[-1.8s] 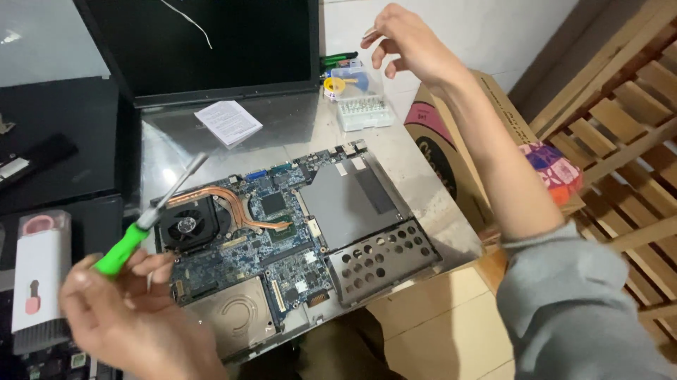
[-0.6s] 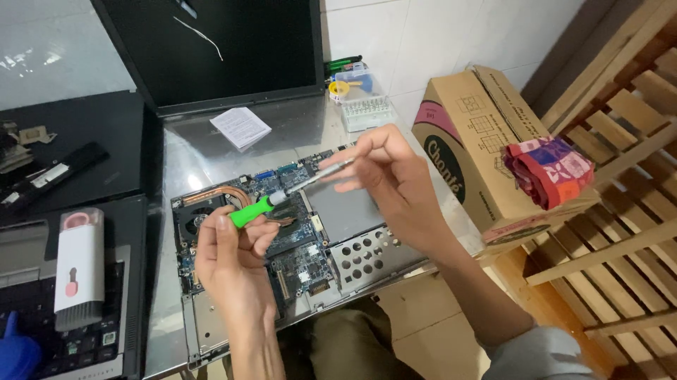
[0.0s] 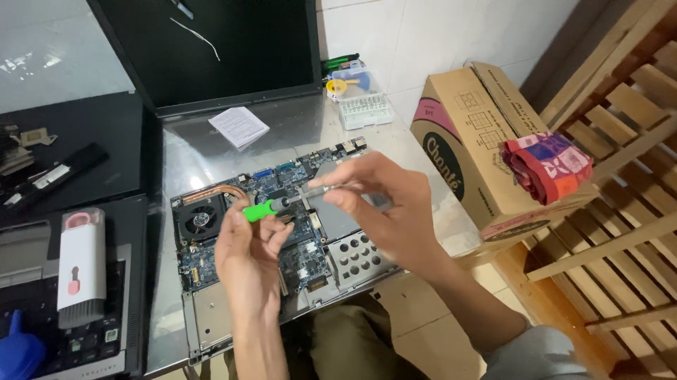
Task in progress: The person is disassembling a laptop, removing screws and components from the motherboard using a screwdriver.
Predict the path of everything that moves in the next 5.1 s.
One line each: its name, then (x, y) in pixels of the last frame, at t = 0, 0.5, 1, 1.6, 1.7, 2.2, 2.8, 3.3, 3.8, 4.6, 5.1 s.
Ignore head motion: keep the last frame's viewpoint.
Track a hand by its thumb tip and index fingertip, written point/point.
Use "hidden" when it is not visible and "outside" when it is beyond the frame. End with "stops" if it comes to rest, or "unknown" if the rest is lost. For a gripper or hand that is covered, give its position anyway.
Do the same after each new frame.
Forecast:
green-handled screwdriver: (275, 206) (273, 222) (177, 251) (197, 232) (197, 233) (213, 227) (215, 225) (224, 211) (164, 242) (86, 270) (111, 260)
small metal screwdriver bit: (329, 188) hidden hidden hidden hidden hidden hidden hidden (236, 239) hidden hidden
left hand: (234, 214)/(248, 201) (251, 214)/(277, 207) (159, 239)/(159, 258) (174, 229)/(178, 227) (176, 227)/(180, 224) (196, 225)/(187, 214) (203, 222)/(191, 222) (221, 225)/(205, 216) (158, 228)/(162, 233) (45, 323)/(83, 283) (52, 299)/(72, 267)
right hand: (332, 193)/(335, 181) (296, 233)/(295, 216) (232, 289)/(221, 275) (246, 264)/(240, 260) (245, 263)/(239, 260) (247, 256)/(239, 253) (245, 263)/(241, 259) (239, 241)/(243, 233) (247, 242)/(243, 237) (386, 82)/(384, 87) (354, 93)/(357, 91)

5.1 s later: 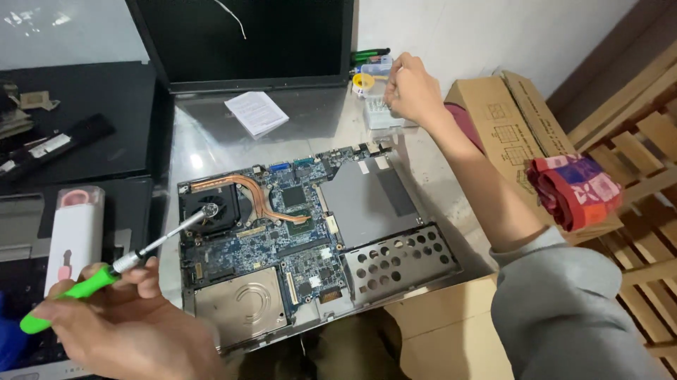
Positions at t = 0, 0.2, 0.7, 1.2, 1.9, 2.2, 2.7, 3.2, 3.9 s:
left hand: (45, 318)/(69, 271) (46, 316)/(65, 268) (38, 315)/(61, 268) (48, 318)/(65, 270) (42, 313)/(66, 273) (51, 315)/(70, 271) (50, 313)/(71, 272) (48, 315)/(71, 274) (59, 317)/(72, 276)
right hand: (390, 95)/(394, 94) (386, 91)/(392, 90) (386, 97)/(392, 93) (400, 100)/(400, 97) (418, 93)/(391, 96) (411, 97)/(381, 100) (404, 95)/(374, 99) (402, 100)/(371, 101) (407, 95)/(378, 94)

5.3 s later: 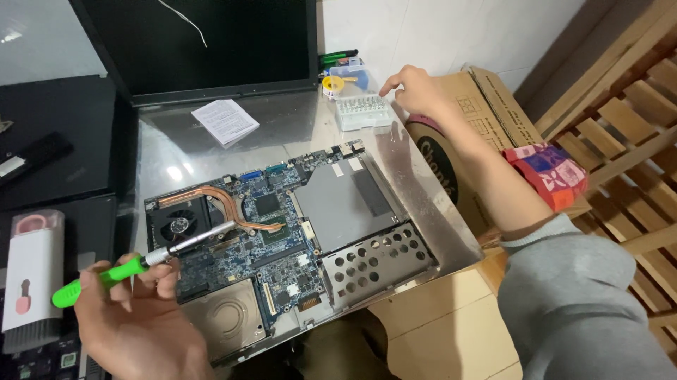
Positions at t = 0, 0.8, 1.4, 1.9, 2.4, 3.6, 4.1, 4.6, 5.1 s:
right hand: (403, 94)/(380, 94) (399, 95)/(375, 94) (381, 95)/(382, 91) (382, 95)/(387, 97) (383, 96)/(383, 94) (372, 101)/(371, 97) (373, 100)/(374, 99) (370, 106)/(371, 104) (365, 100)/(371, 95)

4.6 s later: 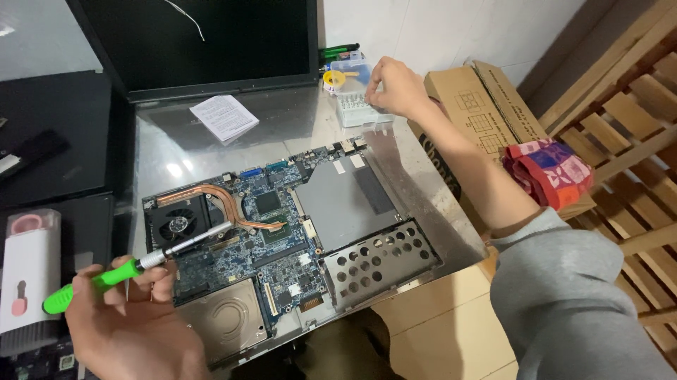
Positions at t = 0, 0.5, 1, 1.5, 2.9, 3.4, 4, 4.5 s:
right hand: (372, 101)/(373, 99) (367, 95)/(373, 90) (368, 96)/(370, 91) (356, 101)/(355, 93) (388, 93)/(385, 90) (382, 84)/(383, 82) (383, 89)/(378, 91) (374, 86)/(377, 84)

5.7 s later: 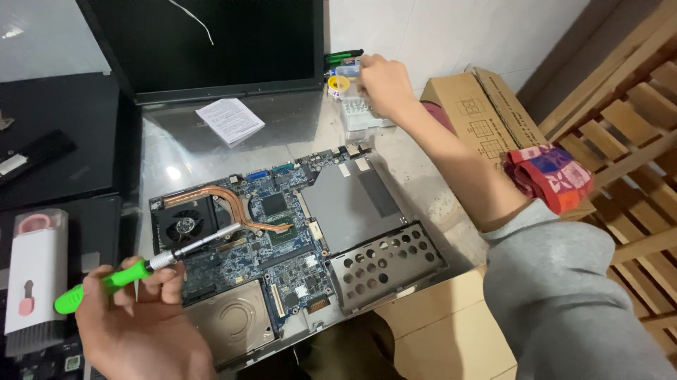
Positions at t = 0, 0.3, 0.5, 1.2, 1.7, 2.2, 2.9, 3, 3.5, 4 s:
green-handled screwdriver: (149, 266) (149, 265) (147, 265) (222, 240) (191, 254) (154, 269) (139, 290) (147, 286) (91, 285) (177, 262)
small metal screwdriver bit: hidden hidden hidden (318, 202) (297, 212) (278, 218) (262, 248) (264, 249) hidden hidden
left hand: (88, 289)/(110, 269) (84, 288)/(109, 267) (78, 287)/(108, 269) (167, 256)/(189, 237) (129, 277)/(150, 254) (65, 322)/(85, 283) (69, 316)/(87, 289) (71, 314)/(88, 287) (3, 322)/(61, 293) (99, 289)/(126, 267)
right hand: (370, 93)/(370, 90) (354, 96)/(353, 97) (352, 85)/(354, 86) (334, 191)/(329, 199) (315, 204)/(312, 208) (293, 210)/(294, 214) (276, 239)/(275, 243) (273, 241)/(272, 247) (363, 180)/(349, 188) (292, 214)/(285, 215)

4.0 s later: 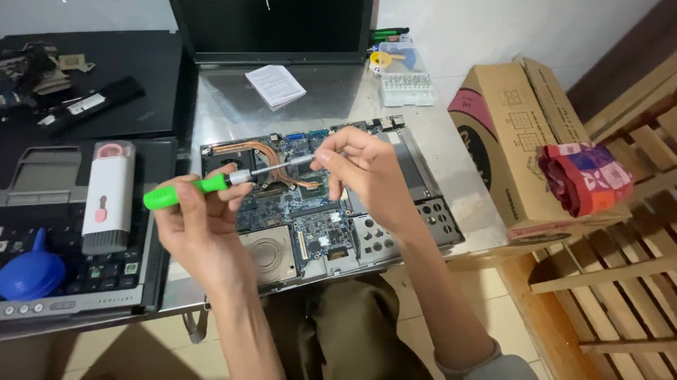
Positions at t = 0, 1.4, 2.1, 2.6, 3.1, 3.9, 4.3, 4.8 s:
green-handled screwdriver: (232, 178) (152, 204) (160, 201) (167, 202) (169, 202) stops
left hand: (176, 186)/(192, 179) (97, 217)/(106, 197) (110, 219)/(135, 196) (114, 214)/(151, 197) (122, 217)/(150, 198) (124, 218)/(160, 201) (122, 220)/(154, 201) (124, 221)/(148, 202)
right hand: (326, 153)/(319, 155) (384, 76)/(390, 67) (417, 63)/(419, 58) (435, 74)/(432, 72) (434, 84)/(429, 78) (441, 73)/(419, 77) stops

